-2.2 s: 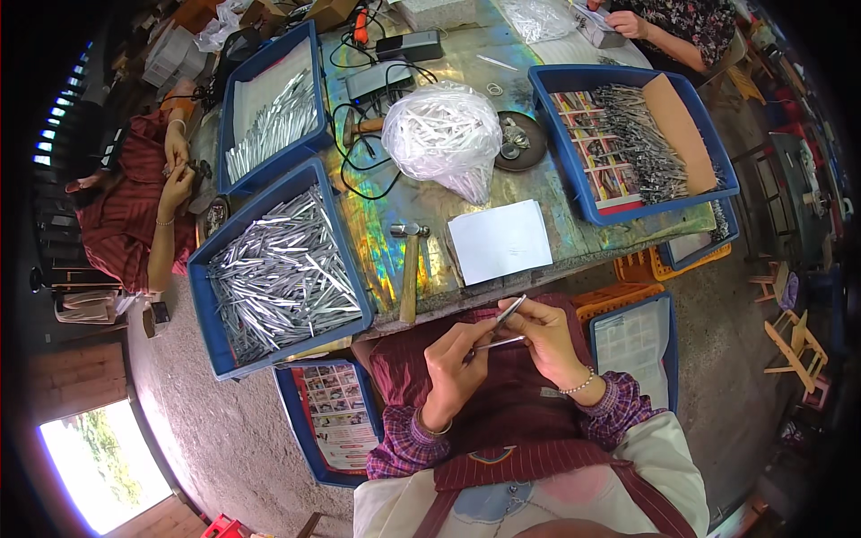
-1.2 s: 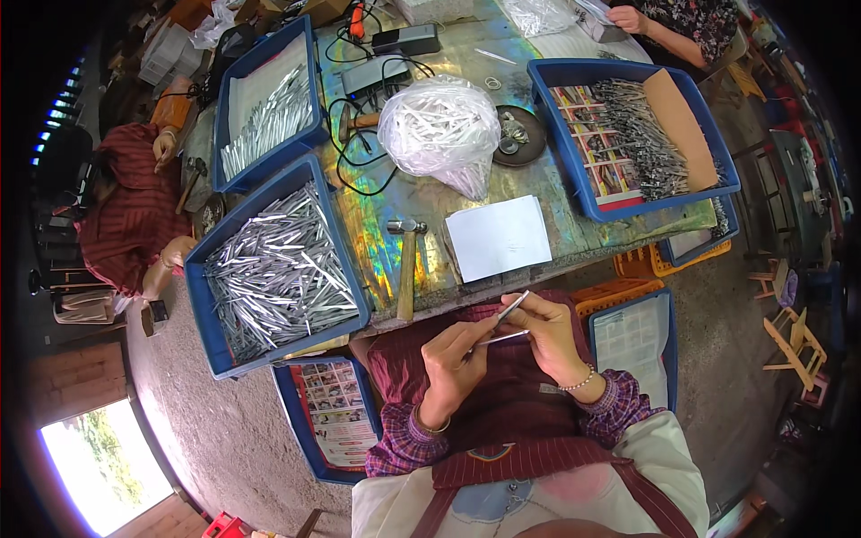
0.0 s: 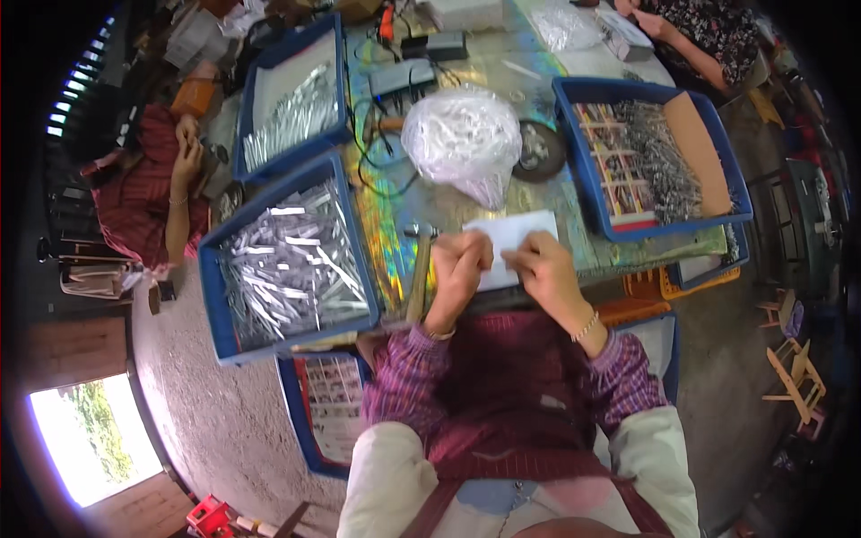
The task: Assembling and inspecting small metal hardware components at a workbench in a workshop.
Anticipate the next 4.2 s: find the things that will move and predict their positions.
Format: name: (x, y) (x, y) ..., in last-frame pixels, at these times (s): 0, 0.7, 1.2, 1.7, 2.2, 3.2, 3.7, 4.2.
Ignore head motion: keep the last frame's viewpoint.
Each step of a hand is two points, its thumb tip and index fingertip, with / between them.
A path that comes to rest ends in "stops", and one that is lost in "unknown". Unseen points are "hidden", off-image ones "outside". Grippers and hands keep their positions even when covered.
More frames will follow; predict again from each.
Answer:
thin metal hand tool with dark red handle: hidden hidden (516, 228) (488, 233) (472, 243) (439, 264) stops
slim silver metal piece: (509, 254) (528, 257) (541, 254) (530, 259) (568, 262) (600, 342) (599, 338) hidden
left hand: (488, 258)/(485, 269) (510, 236)/(500, 266) (535, 227)/(529, 256) (511, 223)/(511, 253) (415, 249)/(420, 279) (468, 266)/(465, 294) (470, 267)/(460, 297) (466, 271)/(457, 298)
right hand: (515, 264)/(511, 259) (542, 263)/(549, 259) (542, 263)/(546, 257) (541, 265)/(544, 256) (599, 253)/(596, 250) (606, 345)/(614, 341) (592, 338)/(619, 338) (598, 345)/(616, 346)

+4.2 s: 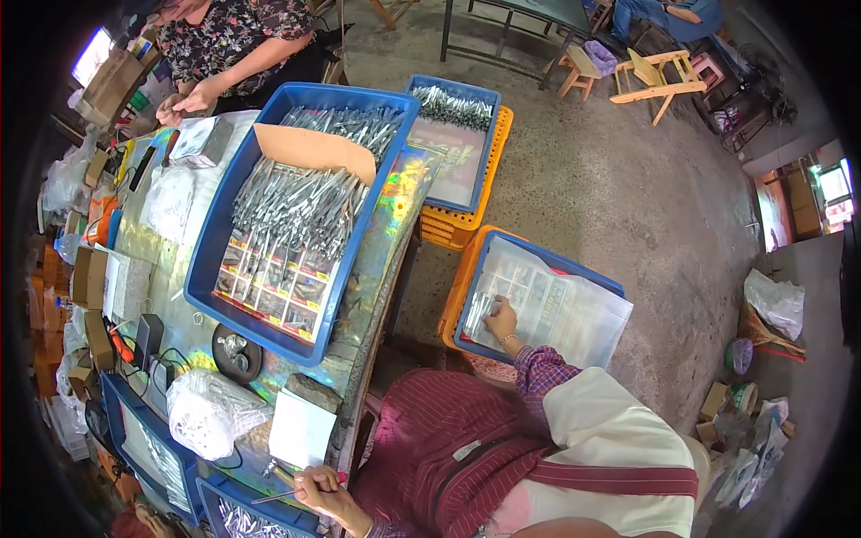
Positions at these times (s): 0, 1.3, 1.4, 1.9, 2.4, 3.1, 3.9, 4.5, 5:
thin metal hand tool with dark red handle: (285, 494) hidden hidden (282, 514) (281, 527) (250, 514) (204, 490) (304, 469) (302, 466)
left hand: (302, 471)/(320, 487) (294, 504)/(314, 509) (276, 514)/(288, 511) (292, 520)/(279, 511) (283, 533)/(277, 529) (216, 426)/(210, 418) (216, 463)/(218, 464) (336, 455)/(330, 450) (333, 459)/(330, 456)
right hand: (483, 317)/(496, 297) (499, 293)/(488, 281) (501, 287)/(493, 276) (465, 361)/(446, 359) (375, 470)/(365, 472) (368, 459)/(344, 455) (349, 432)/(342, 439) (351, 451)/(348, 456) (354, 427)/(342, 429)

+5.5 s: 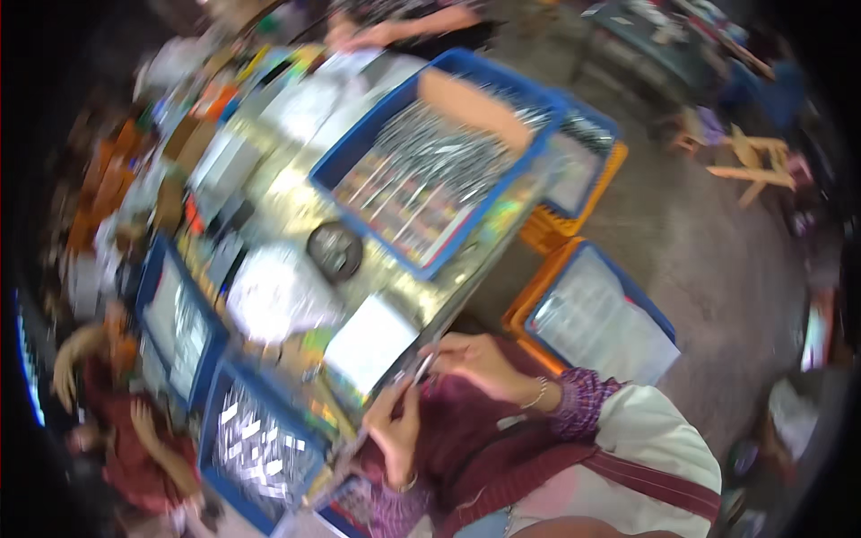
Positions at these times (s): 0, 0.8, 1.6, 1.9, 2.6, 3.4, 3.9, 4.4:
thin metal hand tool with dark red handle: (384, 378) (427, 376) (421, 382) (383, 378) (359, 369) (334, 358) (366, 354) (369, 360)
slim silver metal piece: (430, 352) (448, 368) (450, 378) (441, 382) (406, 381) (376, 361) (381, 353) (380, 354)
small silvery-white strip: (422, 369) (433, 388) (427, 368) (432, 390) (406, 382) hidden hidden hidden
left hand: (411, 388)/(408, 380) (422, 392)/(419, 380) (430, 387)/(425, 375) (414, 384)/(411, 374) (376, 382)/(375, 378) (353, 374)/(348, 373) (362, 371)/(356, 361) (359, 373)/(357, 362)
right hand: (438, 362)/(424, 352) (437, 373)/(425, 363) (448, 369)/(433, 369) (440, 379)/(423, 380) (421, 372)/(414, 380) (404, 341)/(394, 337) stops

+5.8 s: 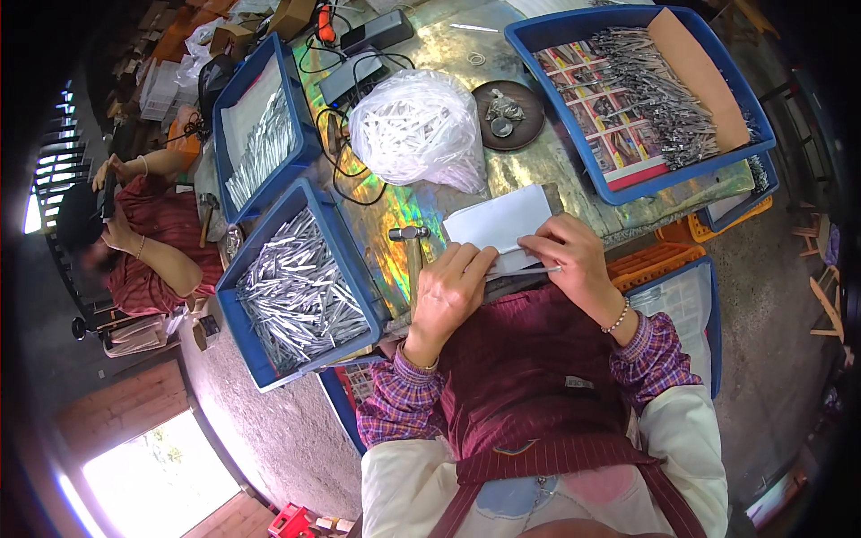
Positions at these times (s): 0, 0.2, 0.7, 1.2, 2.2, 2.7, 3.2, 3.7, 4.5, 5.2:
thin metal hand tool with dark red handle: (495, 256) (504, 262) (496, 255) (485, 239) (478, 237) (481, 236) (482, 234) (484, 231) (505, 242) (513, 251)
slim silver metal piece: (527, 270) (515, 263) (507, 252) (502, 252) (501, 251) (501, 252) (501, 251) (499, 248) (514, 247) (511, 248)
left hand: (481, 268)/(491, 255) (481, 266)/(489, 257) (477, 266)/(480, 255) (473, 258)/(473, 254) (471, 258)/(469, 253) (475, 256)/(469, 251) (476, 257)/(473, 251) (479, 258)/(473, 244) (484, 256)/(484, 246) (485, 261)/(489, 249)

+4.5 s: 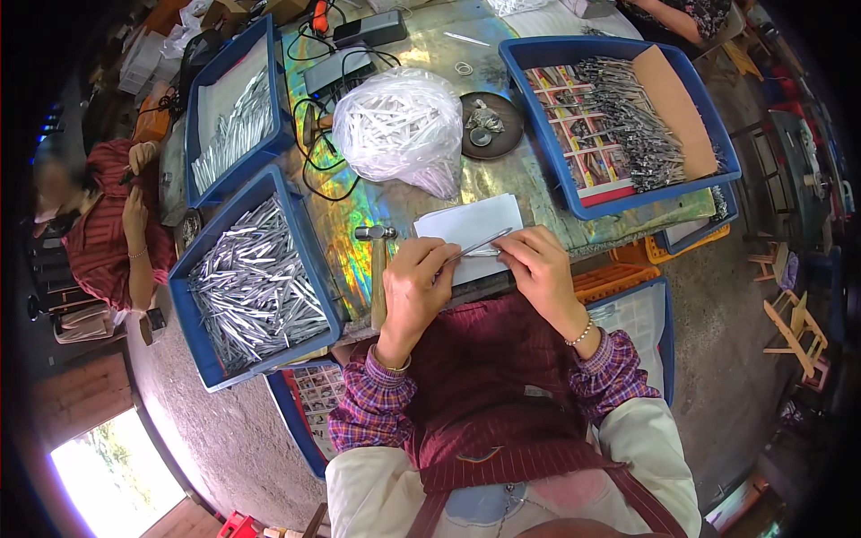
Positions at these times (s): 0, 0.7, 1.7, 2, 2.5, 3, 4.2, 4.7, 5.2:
thin metal hand tool with dark red handle: (475, 247) (481, 257) (478, 251) (465, 243) (457, 239) (378, 255) (377, 306) (400, 297) (371, 241)
slim silver metal piece: (483, 253) (480, 254) (479, 254) (475, 254) (465, 256) (462, 256) (482, 251) (479, 252) (476, 253)
left hand: (452, 260)/(454, 250) (452, 266)/(458, 253) (453, 261)/(456, 253) (452, 260)/(451, 253) (446, 257)/(445, 250) (394, 237)/(403, 240) (440, 262)/(445, 285) (493, 240)/(491, 262) (410, 226)/(432, 253)
right hand: (508, 255)/(502, 241) (508, 257)/(502, 248) (508, 256)/(502, 247) (508, 258)/(501, 250) (494, 260)/(489, 252) (494, 257)/(489, 250) (500, 258)/(504, 250) stops

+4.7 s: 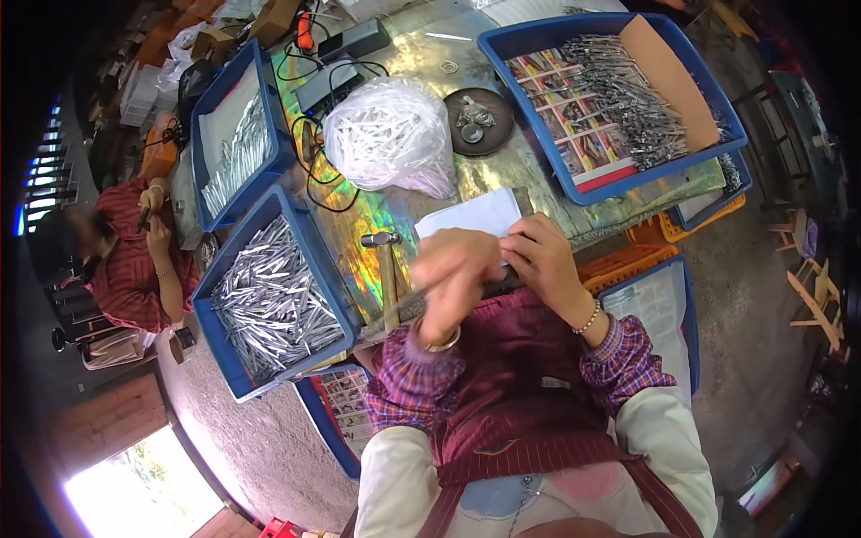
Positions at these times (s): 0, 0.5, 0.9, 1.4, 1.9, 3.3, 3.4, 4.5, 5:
thin metal hand tool with dark red handle: (401, 303) (369, 251) (356, 299) (366, 281) (374, 266) (396, 268) (395, 269) (397, 274) (413, 274)
slim silver metal piece: (481, 250) (477, 252) (487, 252) (529, 235) (654, 292) (615, 298) (615, 298) hidden hidden
left hand: (486, 238)/(488, 260) (403, 234)/(430, 257) (404, 258)/(430, 274) (392, 246)/(404, 276) (415, 250)/(413, 282) (437, 262)/(440, 285) (437, 262)/(440, 286) (435, 263)/(432, 293) (450, 263)/(448, 292)
right hand: (505, 254)/(510, 247) (502, 254)/(506, 246) (529, 249)/(532, 240) (567, 219)/(560, 216) (683, 291)/(679, 286) (625, 299)/(630, 290) (625, 300)/(629, 291) (632, 313)/(643, 298) (652, 341)/(668, 335)

